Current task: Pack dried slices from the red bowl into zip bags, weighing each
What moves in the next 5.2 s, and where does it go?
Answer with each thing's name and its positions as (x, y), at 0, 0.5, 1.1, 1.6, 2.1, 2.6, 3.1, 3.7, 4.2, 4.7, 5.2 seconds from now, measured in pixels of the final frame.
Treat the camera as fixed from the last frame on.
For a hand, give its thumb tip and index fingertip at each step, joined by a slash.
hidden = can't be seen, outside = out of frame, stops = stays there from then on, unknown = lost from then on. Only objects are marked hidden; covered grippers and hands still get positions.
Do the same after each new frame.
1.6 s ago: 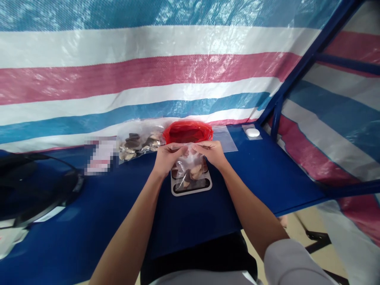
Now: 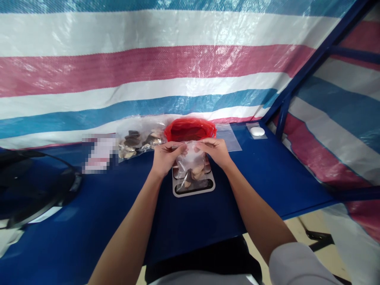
clear zip bag: (192, 165) (193, 166) (194, 165) (192, 166) (193, 162) (192, 161) (175, 151) (145, 123) (144, 126) (144, 127) (147, 129)
portion of dried slices: (194, 175) (195, 175) (196, 176) (193, 175) (194, 171) (194, 169) (177, 160) (148, 134) stops
left hand: (187, 146)/(186, 146) (188, 147)/(185, 148) (186, 147)/(184, 149) (188, 147)/(186, 148) (182, 145)/(182, 148) (180, 143)/(181, 145) (157, 131)/(161, 133) (133, 135)/(135, 124) (136, 141)/(137, 130) (133, 139)/(138, 128) (143, 140)/(145, 130)
right hand: (196, 145)/(196, 148) (195, 145)/(194, 146) (197, 144)/(196, 147) (194, 146)/(193, 149) (200, 141)/(198, 145) (200, 139)/(197, 141) (178, 146)/(177, 143) (145, 117)/(144, 115) (148, 116)/(145, 108) (138, 138)/(138, 129) (161, 140)/(158, 135)

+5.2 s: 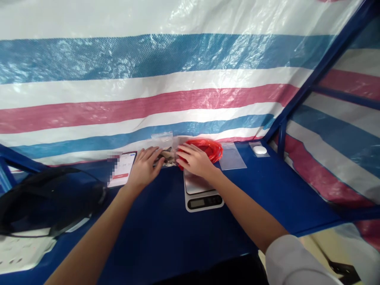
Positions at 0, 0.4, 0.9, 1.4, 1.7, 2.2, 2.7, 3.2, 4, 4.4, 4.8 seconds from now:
left hand: (163, 159)/(164, 150) (178, 176)/(178, 168) (178, 183)/(177, 171) (178, 183)/(176, 171) unknown
right hand: (178, 159)/(174, 154) (223, 170)/(218, 164) (223, 176)/(220, 166) unknown

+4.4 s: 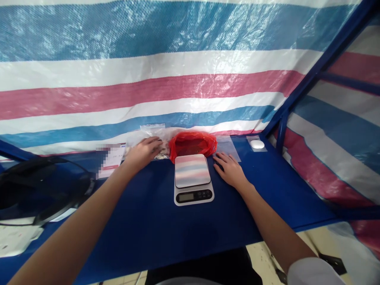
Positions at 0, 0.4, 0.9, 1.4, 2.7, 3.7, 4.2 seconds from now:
clear zip bag: (154, 137) (156, 139) (154, 144) (181, 167) (180, 163) stops
portion of dried slices: hidden (159, 149) (151, 154) (173, 177) (169, 171) stops
left hand: (160, 148)/(164, 144) (154, 146)/(160, 143) (161, 150)/(161, 145) (175, 168)/(171, 159) (186, 145)/(184, 154) (188, 152)/(186, 155) (186, 149)/(183, 157)
right hand: (215, 164)/(213, 157) (215, 164)/(213, 158) (214, 164)/(209, 158) (195, 159)/(193, 151) (186, 154)/(184, 152) (190, 156)/(189, 158) (190, 155)/(190, 156)

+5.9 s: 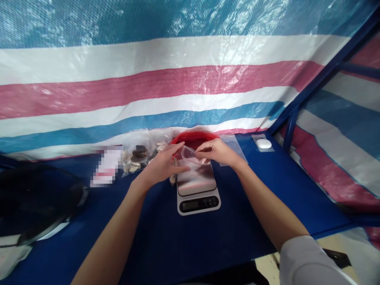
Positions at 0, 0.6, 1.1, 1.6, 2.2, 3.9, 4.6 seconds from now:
clear zip bag: (188, 163) (190, 160) (189, 162) (191, 161) (190, 149) (184, 136) (187, 134)
portion of dried slices: (173, 177) hidden hidden hidden (180, 160) (189, 143) (193, 143)
left hand: (191, 168)/(187, 144) (193, 162)/(190, 143) (192, 162)/(190, 145) (193, 163)/(190, 145) (187, 159)/(181, 147) unknown
right hand: (197, 156)/(195, 158) (194, 151)/(192, 152) (187, 158)/(190, 162) (193, 155)/(194, 161) (203, 140)/(200, 138) (197, 138)/(196, 141) (197, 140)/(197, 142)

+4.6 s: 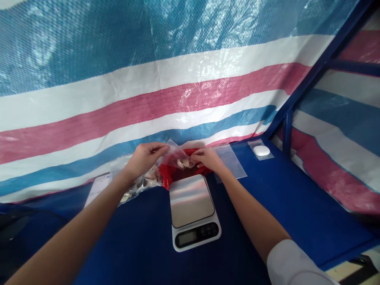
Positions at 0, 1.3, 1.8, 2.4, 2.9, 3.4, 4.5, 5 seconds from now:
clear zip bag: (178, 155) (171, 155) (169, 155) (168, 157) (169, 157) (171, 157) (222, 180) (223, 175)
left hand: (170, 148)/(170, 150) (161, 149)/(161, 151) (158, 147)/(158, 150) (155, 153)/(156, 156) (153, 154)/(154, 156) (158, 154)/(157, 154) (215, 184)/(212, 182) (225, 170)/(219, 171)
right hand: (190, 157)/(190, 159) (186, 158)/(185, 160) (185, 160)/(184, 162) (186, 159)/(187, 161) (185, 161)/(185, 163) (188, 156)/(188, 157) (221, 178)/(218, 175) (236, 162)/(230, 156)

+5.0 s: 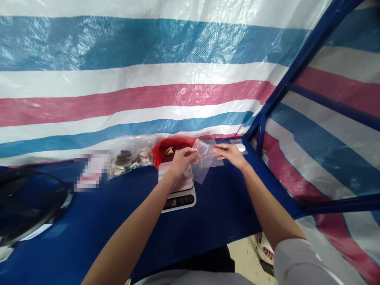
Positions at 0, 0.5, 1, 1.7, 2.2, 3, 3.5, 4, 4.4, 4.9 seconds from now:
clear zip bag: (202, 159) (210, 152) stops
left hand: (203, 153)/(200, 155) (203, 157)/(202, 151) (214, 171)/(214, 166) (213, 172)/(211, 168) (212, 171)/(210, 166) (182, 170)/(183, 164) (152, 181)/(153, 171) (155, 183)/(153, 171) (154, 183)/(153, 171) (150, 180)/(150, 172)
right hand: (213, 150)/(211, 147) (216, 140)/(216, 141) (211, 141)/(210, 142) (209, 149)/(206, 145) (208, 153)/(204, 148) (207, 167)/(203, 161) (200, 176)/(198, 167) (199, 177)/(197, 166) (199, 177)/(197, 166) (201, 172)/(199, 163)

